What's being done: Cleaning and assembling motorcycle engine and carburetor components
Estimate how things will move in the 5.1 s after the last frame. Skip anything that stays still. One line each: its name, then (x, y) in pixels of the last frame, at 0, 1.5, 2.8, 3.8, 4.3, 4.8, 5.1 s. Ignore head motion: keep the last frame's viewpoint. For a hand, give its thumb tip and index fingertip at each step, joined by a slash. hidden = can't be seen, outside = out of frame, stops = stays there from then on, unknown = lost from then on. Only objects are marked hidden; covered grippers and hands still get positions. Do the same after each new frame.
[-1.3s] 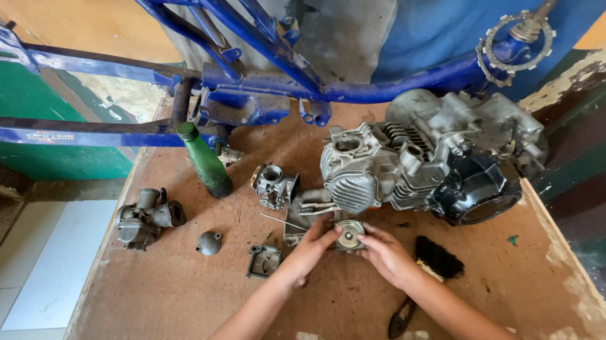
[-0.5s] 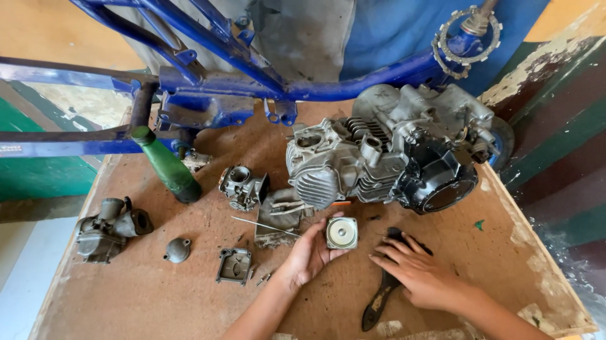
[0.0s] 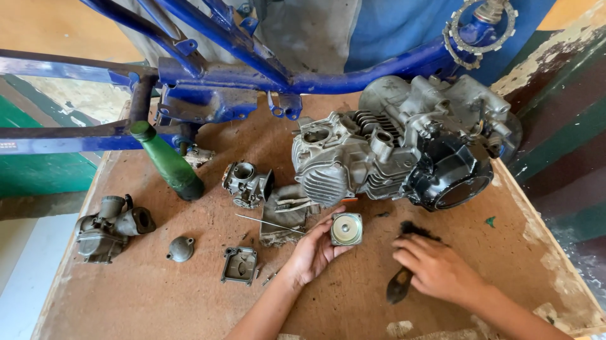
square metal carburetor cap: (346, 229) (339, 230) (332, 228) (335, 229) (340, 233) (339, 230) (340, 237)
black-bristled paintbrush: (406, 264) (379, 232) (370, 234) (370, 231) (378, 227) (371, 248) (381, 229)
left hand: (330, 223)/(345, 210) (333, 225)/(341, 207) (331, 229)/(335, 208) (330, 229)/(335, 210) (330, 229)/(339, 213) (330, 232)/(339, 213) (333, 236)/(342, 218)
right hand: (408, 262)/(401, 255) (367, 232)/(356, 219) (341, 242)/(334, 224) (347, 243)/(341, 227) (365, 227)/(358, 213) (367, 256)/(347, 238) (357, 235)/(348, 212)

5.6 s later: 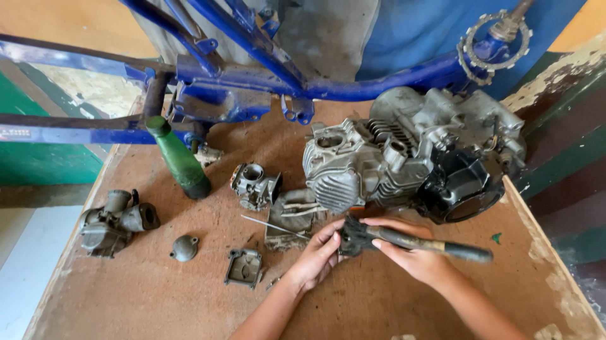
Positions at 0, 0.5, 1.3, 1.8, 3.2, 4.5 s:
black-bristled paintbrush: (412, 243) (392, 261) (384, 242) (384, 238) (402, 239) (389, 240)
right hand: (378, 244)/(368, 223) (370, 265)/(353, 248) (370, 241)/(354, 222) (373, 241)/(358, 222) (370, 236)/(358, 223) (362, 251)/(349, 236)

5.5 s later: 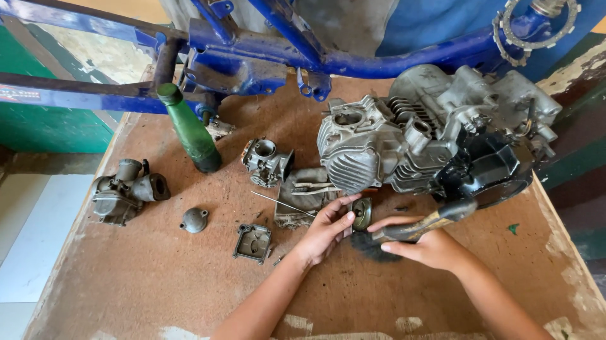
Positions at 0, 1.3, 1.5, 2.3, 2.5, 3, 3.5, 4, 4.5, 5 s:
square metal carburetor cap: (361, 213) (367, 232) (368, 229) (360, 217) (356, 213) (366, 225) (362, 219) (357, 212) (356, 211) (362, 214)
black-bristled paintbrush: (410, 230) (403, 225) (389, 220) (414, 213) (383, 241) (406, 207) (412, 215) (383, 235) (378, 237) (367, 239)
left hand: (357, 212)/(361, 194) (365, 232)/(366, 219) (365, 236)/(368, 216) (357, 218)/(359, 199) (354, 215)/(355, 198) (366, 229)/(366, 209) (358, 219)/(361, 201) (350, 212)/(353, 197) (348, 214)/(350, 196) (345, 213)/(357, 199)
right hand: (384, 249)/(372, 230) (374, 227)/(381, 209) (383, 223)/(386, 210) (405, 216)/(406, 204) (374, 233)/(374, 224) (386, 215)/(391, 198) (398, 228)/(402, 205) (377, 248)/(378, 228) (370, 245)/(368, 232) (363, 247)/(362, 231)

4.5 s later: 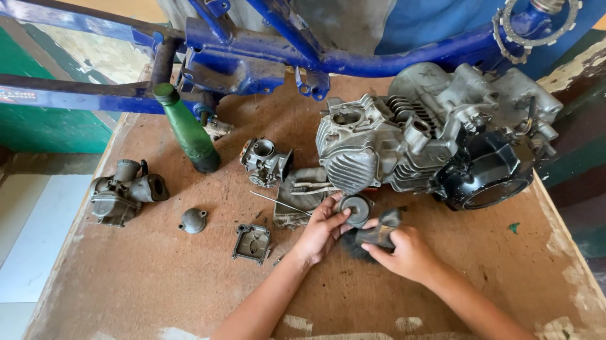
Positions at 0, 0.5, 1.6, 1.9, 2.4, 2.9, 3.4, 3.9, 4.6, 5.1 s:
square metal carburetor cap: (355, 210) (361, 213) (354, 215) (354, 217) (349, 218) (352, 219) (357, 217) stops
black-bristled paintbrush: (377, 236) (367, 238) (381, 232) (391, 221) (390, 238) (392, 232) (407, 228) (398, 221) (368, 214) (382, 209)
left hand: (347, 213)/(349, 195) (344, 212)/(356, 198) (347, 215)/(350, 193) (350, 218)/(353, 197) (344, 223)/(345, 192) (348, 221)/(352, 197) (354, 219)/(357, 202) (355, 218)/(357, 202) (358, 231)/(360, 213) (360, 225)/(359, 201)
right hand: (369, 244)/(367, 231) (362, 246)/(361, 230) (392, 232)/(385, 217) (387, 225)/(390, 214) (375, 244)/(374, 226) (379, 242)/(379, 220) (379, 221)/(383, 201) (379, 217)/(379, 194) (371, 218)/(365, 203) (379, 213)/(379, 200)

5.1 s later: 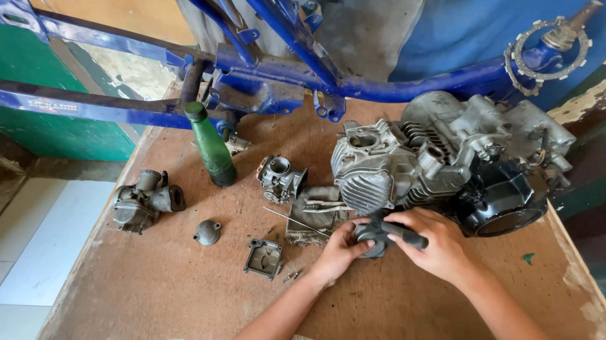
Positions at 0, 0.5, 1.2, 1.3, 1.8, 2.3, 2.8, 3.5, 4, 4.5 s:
square metal carburetor cap: (370, 241) (361, 238) (358, 240) (357, 239) (365, 240) (366, 239) (369, 242) (361, 233) (361, 232) (370, 239)
black-bristled paintbrush: (395, 230) (364, 244) (375, 259) (372, 261) (389, 257) (389, 244) (406, 237) (404, 255) (402, 256) (391, 259)
left hand: (371, 246)/(371, 221) (363, 251)/(363, 216) (371, 256)/(371, 233) (369, 256)/(372, 223) (372, 261)/(375, 220) (375, 256)/(373, 217) (373, 249)/(368, 217) (360, 236)/(358, 212) (360, 235)/(357, 212) (362, 233)/(372, 223)
right hand: (392, 234)/(392, 221) (373, 245)/(360, 227) (374, 258)/(355, 232) (371, 258)/(356, 232) (378, 255)/(371, 230) (385, 245)/(377, 216) (401, 241)/(394, 222) (389, 262)/(387, 238) (393, 274)/(386, 256) (388, 256)/(382, 234)

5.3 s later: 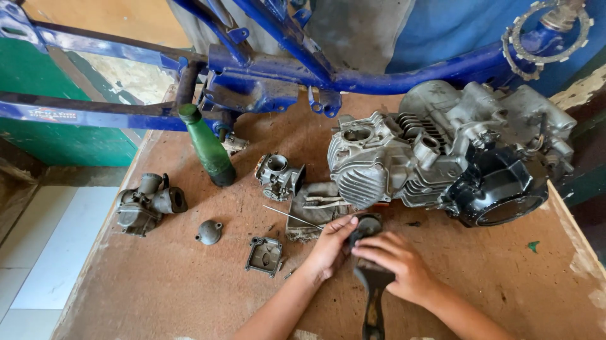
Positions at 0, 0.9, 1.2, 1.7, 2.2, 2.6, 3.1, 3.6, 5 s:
square metal carburetor cap: (366, 229) (360, 255) (352, 255) (353, 258) (346, 259) stops
black-bristled paintbrush: (373, 280) (420, 259) (416, 248) (400, 240) (386, 242) (365, 239) (336, 221) (277, 195) (281, 165)
silver carburetor body: (279, 178) (279, 178) (279, 178) (279, 178) (286, 174) (290, 174) (284, 178) (290, 179) (290, 184)
left hand: (355, 220)/(365, 214) (359, 255)/(356, 228) (346, 255)/(345, 236) (350, 262)/(344, 240) (313, 208)/(304, 157) (309, 194)/(297, 164) (275, 174)/(274, 164) (260, 166)/(268, 163) (261, 167)/(272, 167)
right hand: (360, 271)/(355, 249) (407, 268)/(400, 247) (405, 261)/(399, 239) (392, 253)/(386, 234) (384, 253)/(375, 231) (369, 251)/(370, 233) (333, 235)/(320, 212) (280, 203)/(271, 193) (276, 175)/(272, 157)

